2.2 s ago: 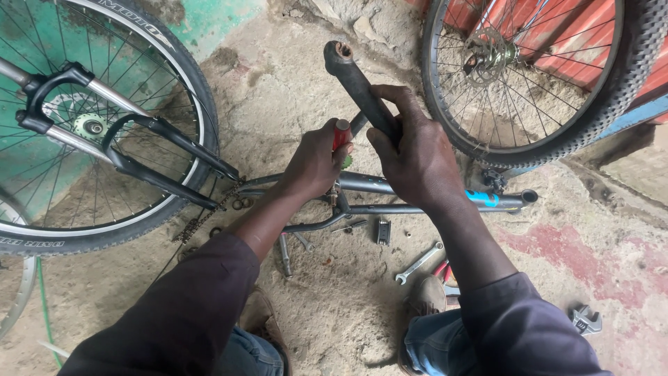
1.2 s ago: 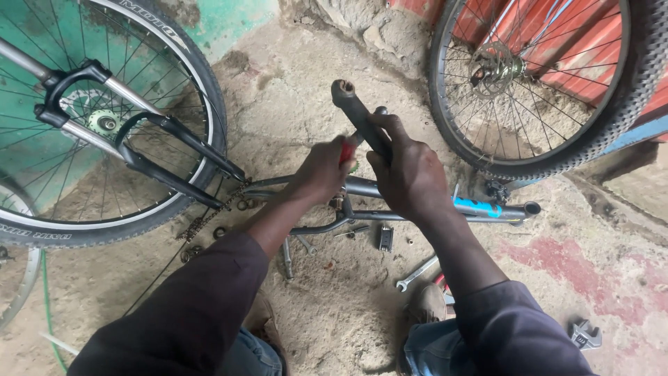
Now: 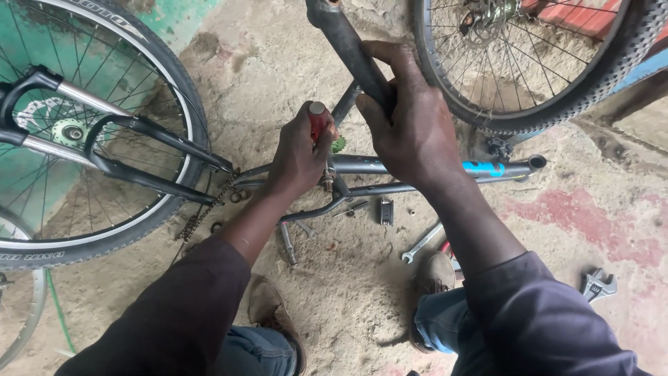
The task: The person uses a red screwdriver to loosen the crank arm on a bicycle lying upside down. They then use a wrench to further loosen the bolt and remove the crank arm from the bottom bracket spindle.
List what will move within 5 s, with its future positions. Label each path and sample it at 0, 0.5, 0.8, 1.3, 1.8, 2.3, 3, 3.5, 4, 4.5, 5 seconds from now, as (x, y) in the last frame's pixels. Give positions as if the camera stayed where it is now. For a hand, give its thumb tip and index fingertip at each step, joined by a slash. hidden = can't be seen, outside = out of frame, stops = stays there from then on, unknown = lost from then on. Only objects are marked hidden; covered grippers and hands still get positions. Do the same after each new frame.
red-handled screwdriver: (317, 123) (318, 125) (319, 126) (314, 126) (289, 122) (297, 141) (301, 133) (272, 125) (305, 123) (397, 119) (392, 136)
black crank arm: (357, 56) (352, 57) (354, 57) (354, 56) (352, 59) (363, 59) (359, 64) (404, 218) (366, 223) stops
left hand: (333, 130)/(329, 130) (336, 132)/(331, 131) (337, 132)/(332, 132) (329, 132)/(329, 127) (295, 90)/(298, 127) (299, 101)/(292, 124) (310, 98)/(305, 122) (230, 69)/(247, 91) (308, 105)/(319, 97) (304, 146)/(297, 129) (328, 192)/(308, 146)
right hand: (369, 100)/(370, 49) (369, 102)/(368, 50) (368, 103)/(370, 51) (367, 104)/(369, 49) (366, 108)/(367, 55) (375, 101)/(377, 54) (366, 108)/(371, 63) (428, 214)/(411, 208) (365, 208)/(358, 205) (433, 80)/(415, 110) (436, 102)/(425, 116)

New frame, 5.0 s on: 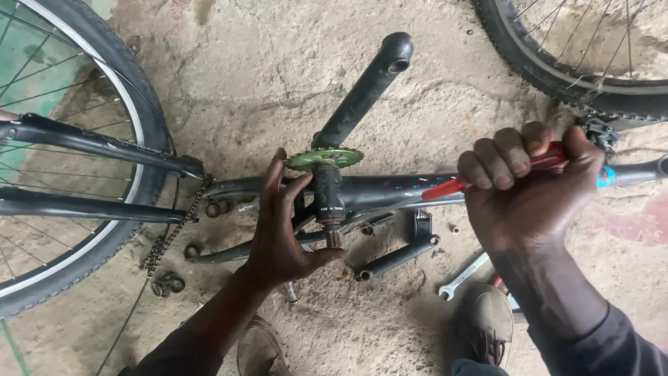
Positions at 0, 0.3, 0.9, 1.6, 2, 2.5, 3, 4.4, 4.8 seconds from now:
red-handled screwdriver: (464, 183) (458, 183) (457, 185) (438, 180) (439, 185) (453, 193) (447, 194) (447, 198) (438, 202)
black crank arm with green sprocket: (358, 102) (358, 102) (358, 102) (358, 102) (358, 102) (358, 102) (358, 102) (395, 114) (368, 143)
left hand: (344, 256)/(311, 175) (344, 253)/(310, 174) (345, 251)/(309, 174) (347, 263)/(309, 174) (350, 251)/(310, 174) (346, 257)/(311, 175) (295, 192)/(283, 156) (333, 158)/(341, 132) (365, 155)/(334, 157)
right hand: (575, 124)/(544, 155) (562, 128)/(533, 153) (567, 134)/(526, 157) (517, 105)/(523, 157) (518, 116)/(520, 166) (601, 134)/(551, 157) (584, 134)/(534, 161) (597, 150)/(537, 175) (566, 161)/(536, 178)

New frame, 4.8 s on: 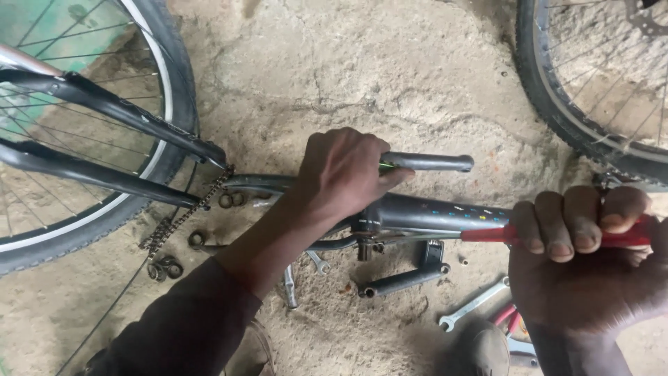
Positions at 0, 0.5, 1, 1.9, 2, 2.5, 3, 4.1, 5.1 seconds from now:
black crank arm with green sprocket: (412, 162) (415, 165) (420, 164) (393, 171) (396, 172) (383, 167) (385, 168) (383, 165) (377, 166)
left hand: (406, 173)/(375, 169) (356, 160)/(379, 158) (364, 158)/(383, 156) (391, 173)/(365, 173) (404, 170)/(378, 161) (364, 164)/(384, 142) (364, 163)/(395, 148) (402, 174)/(390, 154) (347, 160)/(378, 167)
right hand: (652, 220)/(619, 231) (665, 209)/(612, 222) (649, 191)/(624, 245) outside/(633, 236) outside/(629, 235) outside/(622, 224) outside/(621, 259) outside/(615, 253) (645, 202)/(618, 255)

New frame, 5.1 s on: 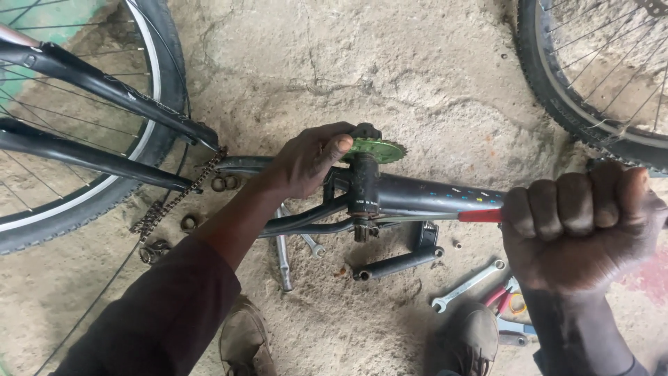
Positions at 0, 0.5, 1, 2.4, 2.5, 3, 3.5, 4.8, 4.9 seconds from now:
red-handled screwdriver: (495, 215) (495, 214) (501, 210) (445, 302) (474, 284) (492, 247) (446, 296) (483, 222) (478, 218)
black crank arm with green sprocket: (367, 144) (328, 135) (321, 127) (311, 134) (308, 129) (310, 128) (310, 127) (304, 128) (304, 129)
left hand: (336, 138)/(367, 147) (376, 149)/(334, 155) (380, 153)/(343, 135) (353, 153)/(352, 132) (352, 149)/(349, 129) (351, 149)/(349, 133) (352, 149)/(350, 130) (384, 143)/(360, 138) (386, 143)/(358, 136)
right hand: (643, 172)/(612, 228) (666, 173)/(610, 218) outside/(616, 207) (634, 320)/(601, 336) (630, 313)/(594, 334) (655, 259)/(614, 299) (569, 301)/(548, 324) (634, 179)/(612, 231) (631, 179)/(612, 230)

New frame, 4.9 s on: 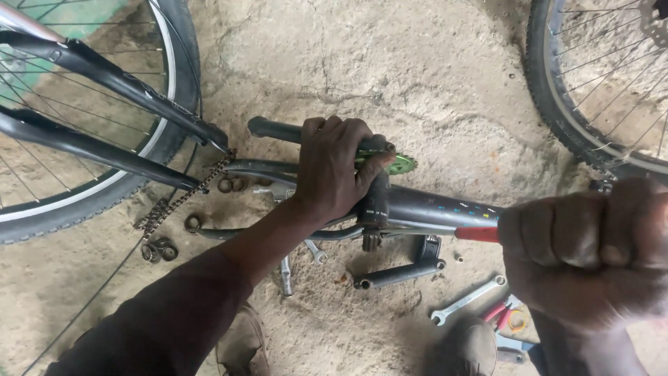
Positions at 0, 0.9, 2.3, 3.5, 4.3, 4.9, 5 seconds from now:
red-handled screwdriver: (491, 235) (530, 241) (519, 240) (499, 241) (494, 233) stops
black crank arm with green sprocket: (318, 138) (317, 139) (322, 139) (360, 102) stops
left hand: (398, 156)/(370, 147) (366, 197)/(364, 177) (292, 131)/(292, 136) (377, 123)/(389, 140) (378, 125)/(387, 132) stops
right hand: (643, 206)/(622, 254) outside outside/(650, 245) (644, 219)/(622, 267) (664, 207)/(607, 244) (655, 205)/(608, 247) (653, 207)/(612, 254)

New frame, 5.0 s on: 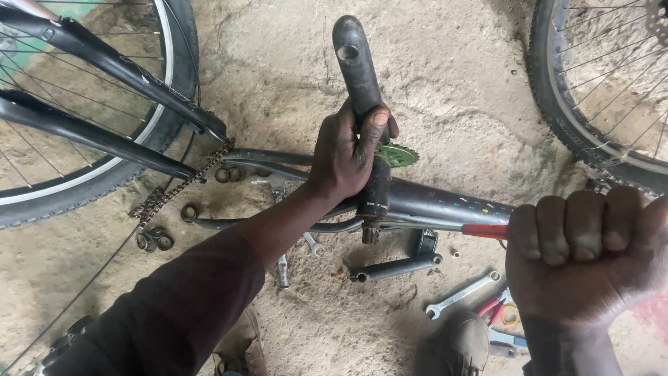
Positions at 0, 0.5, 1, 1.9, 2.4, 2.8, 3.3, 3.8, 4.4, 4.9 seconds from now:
red-handled screwdriver: (499, 232) (499, 220) (509, 226) (377, 226) (419, 223) (470, 238) (499, 229) (490, 217) (515, 234) (486, 231)
black crank arm with green sprocket: (363, 87) (362, 88) (362, 87) (367, 92) (357, 93) (321, 98) (316, 105) (310, 105) (399, 93) (438, 122)
left hand: (385, 115)/(389, 125) (384, 118)/(391, 124) (387, 116)/(390, 125) (383, 121)/(390, 116) (375, 121)/(384, 118) (363, 115)/(363, 123) (352, 122)/(361, 122) (350, 119)/(354, 125) (402, 132)/(392, 132) (411, 145)/(381, 147)
right hand: (665, 203)/(618, 249) (649, 185)/(601, 211) outside/(611, 225) (502, 170)/(507, 219) (588, 136)/(555, 218) outside/(607, 257) outside/(627, 240) (614, 164)/(600, 208) outside (667, 219)/(614, 240)

